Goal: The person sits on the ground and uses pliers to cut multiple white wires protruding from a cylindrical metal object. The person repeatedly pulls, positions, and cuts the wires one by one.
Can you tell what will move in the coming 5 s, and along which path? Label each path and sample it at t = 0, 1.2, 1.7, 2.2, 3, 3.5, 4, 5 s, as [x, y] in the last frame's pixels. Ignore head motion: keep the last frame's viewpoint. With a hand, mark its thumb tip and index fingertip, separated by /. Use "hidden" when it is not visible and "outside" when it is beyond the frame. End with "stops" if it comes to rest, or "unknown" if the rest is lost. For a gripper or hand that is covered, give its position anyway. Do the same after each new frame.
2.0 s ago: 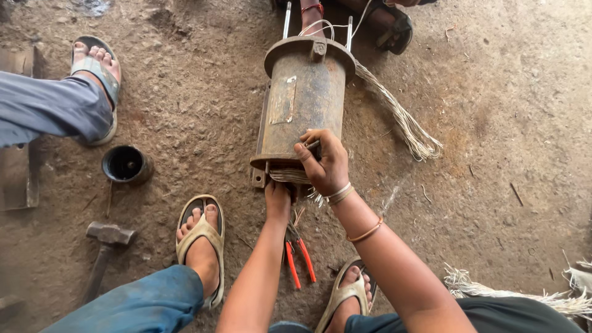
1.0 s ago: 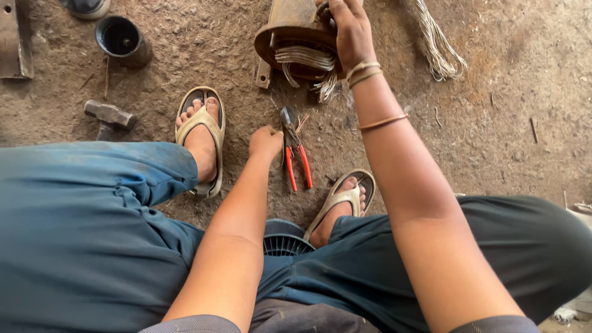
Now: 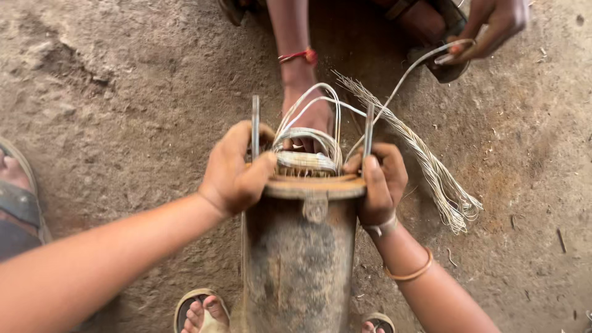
rusty cylindrical motor housing with windings: [301, 254] hidden [293, 178] stops

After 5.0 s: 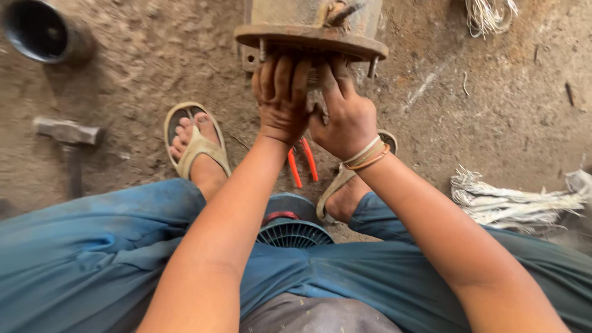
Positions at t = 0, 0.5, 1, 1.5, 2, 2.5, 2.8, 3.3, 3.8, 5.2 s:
left hand: [312, 88]/[307, 59] [299, 88]/[275, 70] [286, 55]/[301, 46] [293, 31]/[303, 19] [287, 43]/[303, 27] [285, 47]/[299, 22] [287, 49]/[300, 31] [291, 56]/[301, 29] [298, 62]/[303, 85] [253, 178]/[274, 168]
right hand: [319, 112]/[329, 61] [343, 104]/[350, 82] [480, 57]/[472, 56] [384, 0]/outside outside [379, 11]/[376, 16] [384, 24]/[377, 23] [337, 38]/[355, 8] unknown

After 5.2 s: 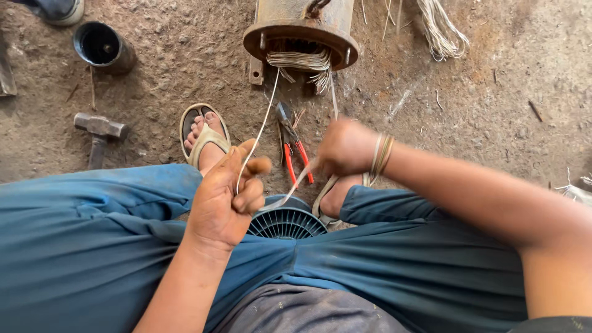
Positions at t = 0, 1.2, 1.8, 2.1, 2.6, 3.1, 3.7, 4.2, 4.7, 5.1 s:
long white wire: [264, 207] [242, 239] [241, 245] [249, 222] [282, 191] [256, 203] [228, 216] [223, 212] [240, 202] [236, 204]
left hand: [230, 150]/[250, 144] [236, 182]/[251, 175] [239, 187]/[252, 178] [258, 197]/[269, 191] [280, 205]/[275, 207] [275, 70]/[279, 78] [269, 70]/[274, 67] [269, 73]/[274, 72] [271, 84]/[279, 88] [273, 83]/[279, 83]
right hand: [318, 172]/[332, 164] [359, 238]/[370, 229] outside outside/[417, 328] [291, 78]/[285, 75] [286, 66]/[288, 61] [277, 63]/[270, 65] [273, 58]/[269, 63] [279, 64]/[281, 62] [281, 58]/[280, 59]

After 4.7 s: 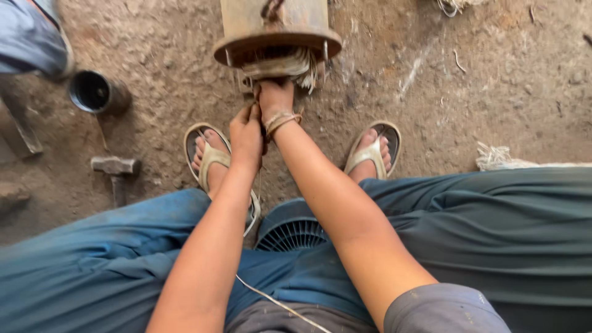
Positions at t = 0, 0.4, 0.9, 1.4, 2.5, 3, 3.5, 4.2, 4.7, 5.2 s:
red-handled cutting pliers: [283, 172] [283, 172] [283, 172] [283, 172] [283, 172] [283, 172] [283, 155] [268, 151] [284, 157] [289, 156]
long white wire: [252, 222] [248, 223] [256, 222] [275, 233] [162, 186] [148, 196] [157, 198] [135, 189] stops
left hand: [254, 103]/[264, 104] [256, 100]/[263, 98] [257, 111]/[260, 105] [237, 96]/[238, 93] [199, 144]/[204, 157] [252, 125]/[232, 111] [256, 120]/[240, 115] [250, 70]/[253, 65] [266, 62]/[256, 54] [262, 64]/[259, 69]
right hand: [262, 77]/[264, 74] [265, 69]/[264, 70] [260, 81]/[261, 88] [274, 118]/[266, 127] [415, 163]/[406, 124] [306, 164]/[311, 142] [294, 172]/[306, 155] [296, 157]/[295, 153] [301, 164]/[301, 161] [300, 162]/[299, 159]

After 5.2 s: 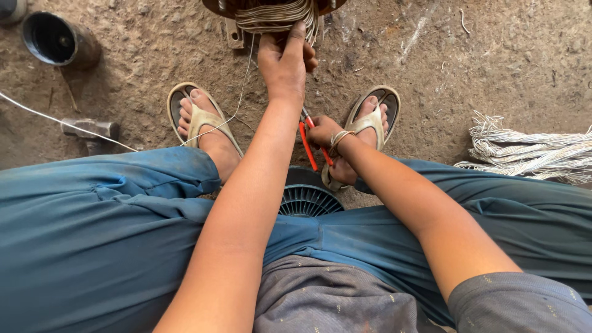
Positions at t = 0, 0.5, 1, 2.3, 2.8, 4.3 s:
left hand: [300, 26]/[294, 31] [300, 31]/[300, 38] [301, 16]/[285, 36] [287, 27]/[285, 23] [284, 25]/[281, 21] [291, 33]/[285, 26]
right hand: [308, 138]/[307, 135] [301, 140]/[302, 138] [302, 140]/[309, 140] [335, 5]/[323, 55] [325, 17]/[326, 44] [323, 19]/[319, 26]

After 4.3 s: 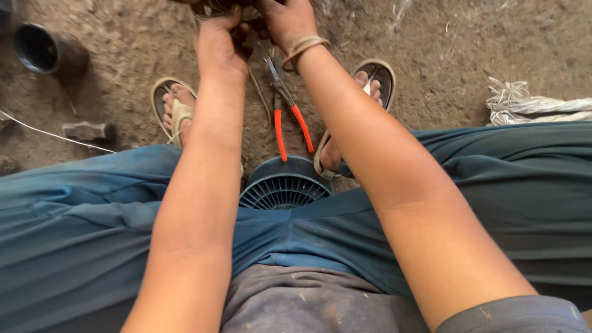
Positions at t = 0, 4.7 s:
left hand: [231, 15]/[225, 8] [228, 21]/[228, 28]
right hand: outside/[259, 1] [277, 121]/[293, 102]

